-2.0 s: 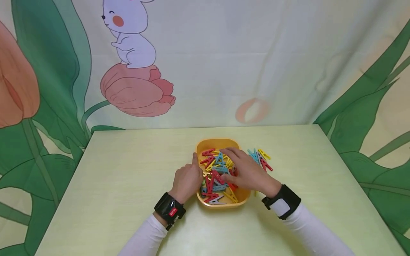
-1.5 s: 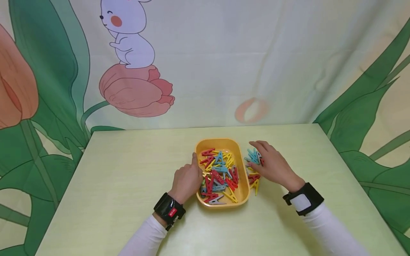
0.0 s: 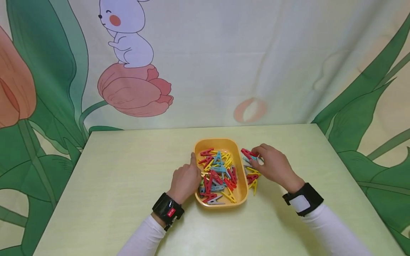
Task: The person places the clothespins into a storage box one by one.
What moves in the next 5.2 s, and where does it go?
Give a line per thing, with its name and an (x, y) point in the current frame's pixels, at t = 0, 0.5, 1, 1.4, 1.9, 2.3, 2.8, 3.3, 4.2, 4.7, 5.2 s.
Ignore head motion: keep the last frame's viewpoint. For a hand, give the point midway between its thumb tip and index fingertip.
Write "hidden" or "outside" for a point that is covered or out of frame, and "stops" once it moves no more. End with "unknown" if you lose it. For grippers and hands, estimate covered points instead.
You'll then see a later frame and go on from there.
red clothespin: (249, 154) (222, 161) hidden hidden hidden hidden hidden hidden hidden hidden hidden
yellow clothespin: (262, 155) (262, 155) (262, 155) (262, 155) (262, 155) (261, 154) (263, 154) (263, 149) (225, 157) stops
right hand: (241, 155) (219, 160) (212, 163) (229, 148) (252, 150) (252, 152) (256, 153) (254, 148) (216, 152) (233, 145) (240, 169)

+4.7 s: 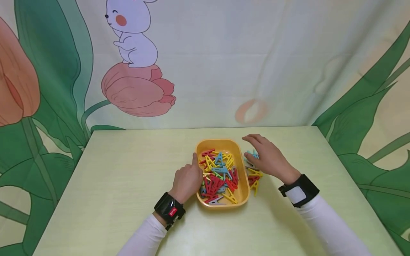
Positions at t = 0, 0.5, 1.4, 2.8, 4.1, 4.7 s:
yellow clothespin: (254, 172) (256, 174) (260, 175) (225, 177) stops
right hand: (235, 145) (242, 170) (249, 171) (219, 157) (243, 182) (247, 180)

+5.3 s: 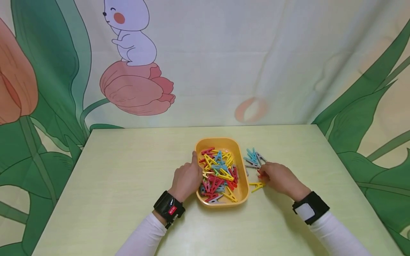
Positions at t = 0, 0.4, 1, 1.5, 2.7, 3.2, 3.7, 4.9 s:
red clothespin: (260, 173) (251, 157) hidden hidden hidden hidden hidden hidden
gray clothespin: (261, 158) hidden hidden hidden (261, 153) (227, 159) hidden hidden
right hand: (250, 172) (240, 159) (222, 154) (239, 144) (248, 151) (221, 159) (217, 161) (243, 161)

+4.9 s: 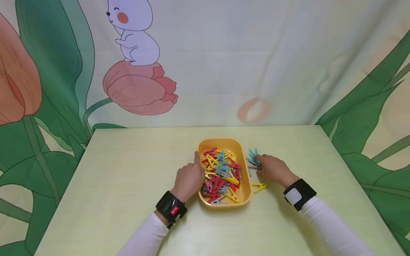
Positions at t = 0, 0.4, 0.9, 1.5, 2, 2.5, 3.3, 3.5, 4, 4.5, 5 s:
gray clothespin: (254, 166) (256, 166) (243, 160) (223, 174) (223, 174) (223, 174) (223, 174) hidden hidden hidden hidden
yellow clothespin: (259, 187) (259, 187) (259, 187) (259, 187) (259, 187) (260, 187) (242, 169) (226, 180) hidden hidden hidden
right hand: (245, 162) (247, 160) (234, 158) (221, 162) (240, 159) (247, 177) (232, 167) (219, 174) (223, 158) (243, 152) (249, 158)

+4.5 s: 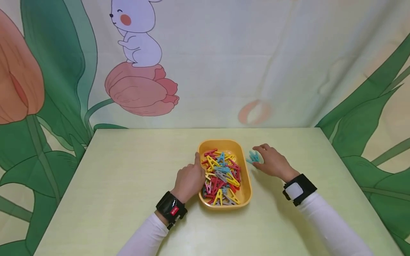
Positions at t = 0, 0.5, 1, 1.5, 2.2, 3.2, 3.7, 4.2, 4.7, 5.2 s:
blue clothespin: (255, 156) (258, 160) (258, 152) (226, 169) (221, 176) stops
blue clothespin: (251, 161) (251, 161) (251, 161) hidden hidden (254, 163) (263, 165) (264, 148) (228, 155) (222, 167)
right hand: (244, 153) (249, 159) (247, 152) (220, 166) (231, 149) (239, 161) (252, 161) (251, 147) (220, 153) (225, 146)

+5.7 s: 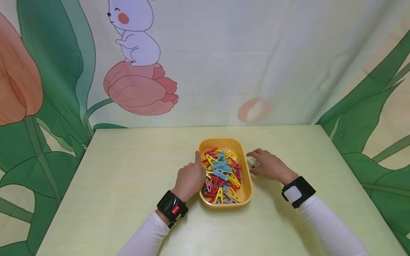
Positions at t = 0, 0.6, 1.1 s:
gray clothespin: (255, 164) (255, 169) (237, 154)
right hand: (239, 159) (244, 164) (230, 152)

